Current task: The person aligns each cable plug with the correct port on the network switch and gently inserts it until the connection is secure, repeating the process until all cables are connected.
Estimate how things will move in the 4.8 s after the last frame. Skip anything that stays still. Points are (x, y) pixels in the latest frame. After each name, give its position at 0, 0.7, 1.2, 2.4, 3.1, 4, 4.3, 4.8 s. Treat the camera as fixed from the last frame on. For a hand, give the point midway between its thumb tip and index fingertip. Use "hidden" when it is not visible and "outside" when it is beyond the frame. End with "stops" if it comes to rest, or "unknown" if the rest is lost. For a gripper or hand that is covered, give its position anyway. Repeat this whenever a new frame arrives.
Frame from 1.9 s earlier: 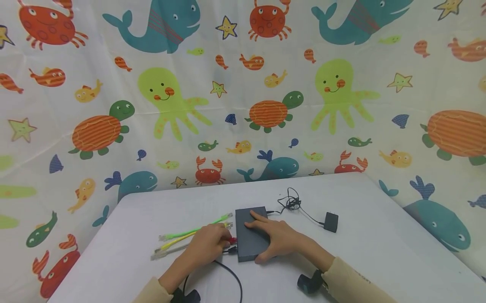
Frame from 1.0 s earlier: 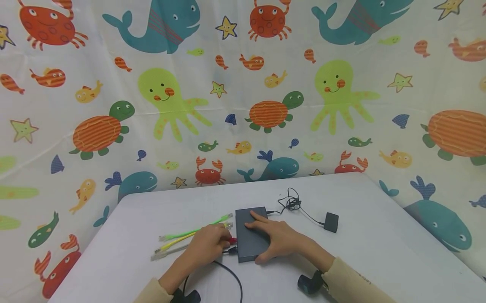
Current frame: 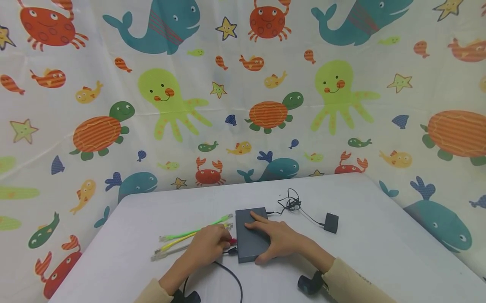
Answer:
gray ethernet cable: (176, 250) (176, 250) (176, 250) (176, 250) (176, 250) (176, 250) (158, 248) (159, 243)
left hand: (226, 244) (226, 244) (226, 245) (226, 244) (227, 243) (215, 231) (218, 234) (221, 235)

